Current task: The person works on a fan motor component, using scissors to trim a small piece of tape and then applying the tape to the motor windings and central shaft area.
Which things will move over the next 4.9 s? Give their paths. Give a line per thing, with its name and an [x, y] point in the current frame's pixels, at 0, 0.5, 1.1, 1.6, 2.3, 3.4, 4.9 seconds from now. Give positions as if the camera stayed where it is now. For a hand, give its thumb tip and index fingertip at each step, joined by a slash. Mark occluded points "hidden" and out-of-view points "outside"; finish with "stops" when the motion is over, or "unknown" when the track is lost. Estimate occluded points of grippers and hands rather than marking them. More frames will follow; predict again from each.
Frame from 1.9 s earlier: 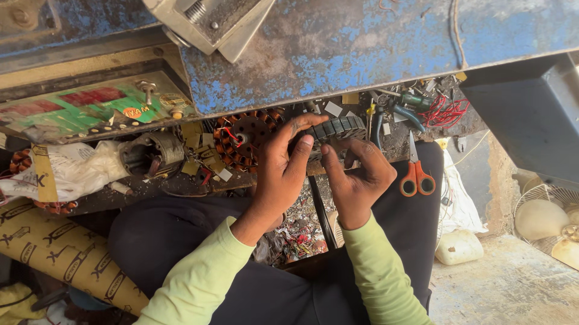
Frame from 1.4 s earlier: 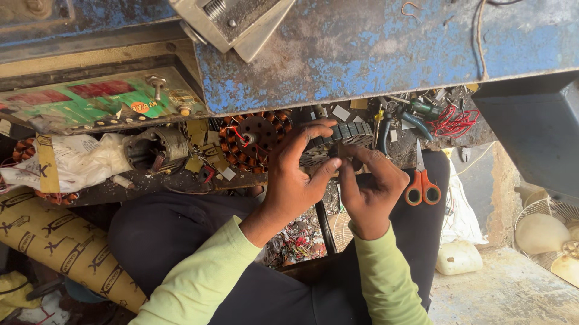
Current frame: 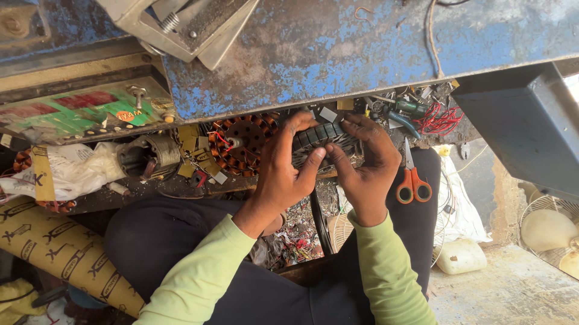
grey slotted fan stator with shaft: [322, 142] [318, 142] [320, 143] [319, 143] [321, 142] [339, 144] [306, 131]
left hand: [320, 147]/[309, 116] [318, 147]/[303, 111] [317, 147]/[304, 113] [315, 146]/[294, 110] [318, 147]/[295, 112] [325, 148]/[318, 129] [286, 140]/[271, 113]
right hand: [329, 147]/[343, 127] [329, 149]/[343, 129] [329, 152]/[330, 120] [327, 151]/[326, 125] [326, 151]/[324, 125] [332, 155]/[337, 122] [317, 129]/[319, 101]

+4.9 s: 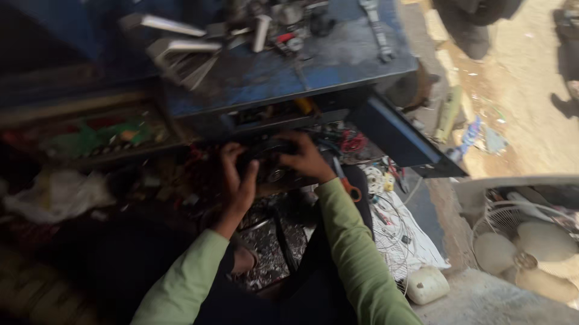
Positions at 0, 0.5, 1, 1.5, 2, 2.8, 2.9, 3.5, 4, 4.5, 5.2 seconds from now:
grey slotted fan stator with shaft: [270, 158] [262, 154] [263, 155] [265, 151] [271, 148] [278, 149] [279, 150] [278, 150] [273, 170] [269, 171] [282, 207]
left hand: [254, 161]/[241, 144] [256, 161]/[235, 140] [257, 161]/[240, 146] [259, 156]/[240, 133] [261, 152]/[243, 125] [271, 152]/[261, 137] [271, 153]/[262, 139] [271, 155]/[262, 142] [254, 166]/[248, 157] [243, 155]/[234, 148] [251, 220]/[241, 204]
right hand: [280, 158]/[278, 136] [266, 160]/[263, 141] [263, 161]/[260, 143] [275, 154]/[267, 137] [277, 154]/[277, 133] [276, 153]/[276, 135] [276, 155]/[274, 138] [276, 157]/[273, 137] [292, 159]/[288, 156] [291, 158]/[290, 162] [315, 199]/[309, 200]

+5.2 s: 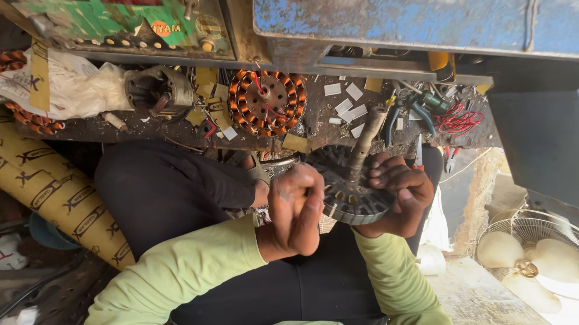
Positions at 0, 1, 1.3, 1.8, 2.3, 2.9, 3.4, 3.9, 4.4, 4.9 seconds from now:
grey slotted fan stator with shaft: [351, 185] [346, 167] [351, 144] [355, 130] [342, 132] [336, 144] stops
orange-handled scissors: [419, 162] [419, 162] [419, 162] [419, 162] [419, 162] [419, 162] [416, 165] [413, 168] [421, 182] [411, 233]
small piece of yellow tape: hidden hidden hidden hidden hidden hidden hidden hidden [265, 213] [309, 283]
left hand: [314, 196]/[309, 173] [312, 155]/[312, 140] [317, 128]/[319, 116] [325, 116]/[337, 108] [312, 107]/[321, 100] [208, 150]/[202, 144] [229, 118]/[221, 106] [213, 121]/[206, 121] [267, 218]/[267, 207] [314, 291]/[314, 281]
right hand: [404, 196]/[392, 191] [404, 145]/[384, 149] [407, 127]/[387, 123] [404, 111]/[391, 113] [377, 112]/[377, 114] [372, 130]/[377, 128] [388, 184]/[392, 183] [382, 192]/[387, 191] [418, 198]/[426, 190] [404, 253]/[414, 237]

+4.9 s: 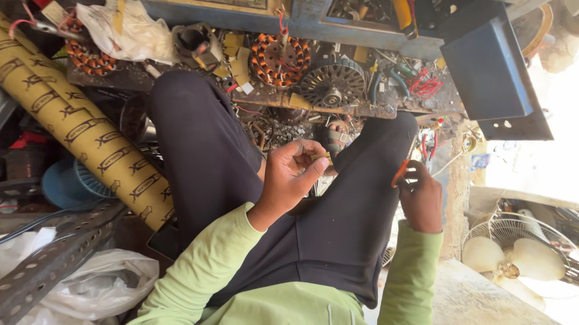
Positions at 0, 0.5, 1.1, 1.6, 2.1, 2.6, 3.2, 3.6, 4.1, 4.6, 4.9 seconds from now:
orange-handled scissors: [404, 167] [342, 205] [347, 200] [349, 197] [386, 165] [401, 120] [402, 124] stops
small piece of yellow tape: [322, 156] [341, 166] [345, 162] [345, 163] [341, 159] [343, 157] [353, 162] [354, 181] [352, 185] [349, 185] [348, 180]
left hand: [327, 162]/[327, 155] [340, 171]/[340, 163] [343, 167]/[344, 163] [344, 168]/[344, 163] [341, 162]/[340, 156] [339, 166]/[341, 163] [343, 168]/[360, 161] [341, 180]/[344, 172] [347, 180]/[347, 175] [348, 186]/[344, 183] [344, 182]/[340, 179]
right hand: [399, 179]/[406, 163] [331, 228]/[334, 203] [336, 218]/[342, 193] [340, 215]/[346, 191] [378, 174]/[393, 159] [396, 130]/[409, 132] [357, 184]/[366, 159] [355, 189]/[363, 175] [360, 194]/[360, 179] [354, 187]/[357, 186] [353, 181]/[353, 184]

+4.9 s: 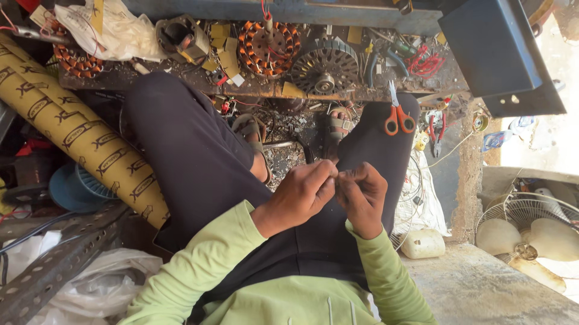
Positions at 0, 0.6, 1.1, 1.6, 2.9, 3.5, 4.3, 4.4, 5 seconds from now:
grey slotted fan stator with shaft: [325, 69] [329, 52] [335, 47] [341, 40] [339, 32] [335, 30] [336, 26] [338, 22] [357, 27]
small piece of yellow tape: [338, 175] [338, 67] [346, 68] [334, 60] hidden hidden hidden hidden hidden
left hand: [332, 179]/[329, 176] [313, 39]/[316, 23] [324, 37]/[325, 29] [330, 53]/[324, 58] [326, 35]/[331, 26] [328, 34]/[331, 27] [324, 42]/[327, 24] [325, 40]/[328, 22] [328, 44]/[334, 30]
right hand: [344, 175]/[344, 179] [333, 74]/[345, 58] [342, 74]/[351, 62] [342, 70]/[344, 63] [340, 57]/[345, 56] [342, 57]/[348, 57] [383, 76]/[385, 73] [396, 91]/[399, 88] [309, 122]/[311, 122]

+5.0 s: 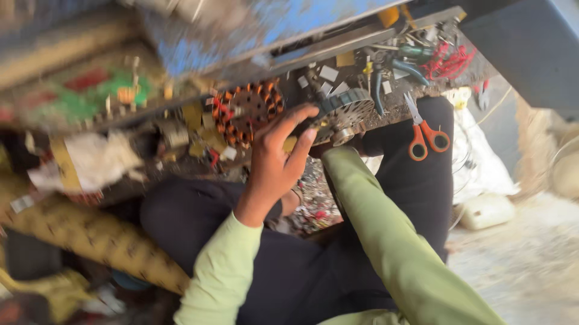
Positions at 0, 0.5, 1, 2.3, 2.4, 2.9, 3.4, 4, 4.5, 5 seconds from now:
grey slotted fan stator with shaft: [342, 112] [333, 97] [330, 87] [327, 124] [323, 158] stops
left hand: [313, 130]/[314, 111] [305, 137]/[312, 118] [301, 134]/[307, 112] [302, 130]/[299, 110] [297, 134]/[291, 112] [267, 211]/[256, 191] unknown
right hand: [313, 144]/[315, 142] [306, 123]/[309, 120] [302, 129]/[304, 125] [290, 168]/[289, 156] [296, 177]/[293, 173] [363, 212]/[370, 212] unknown

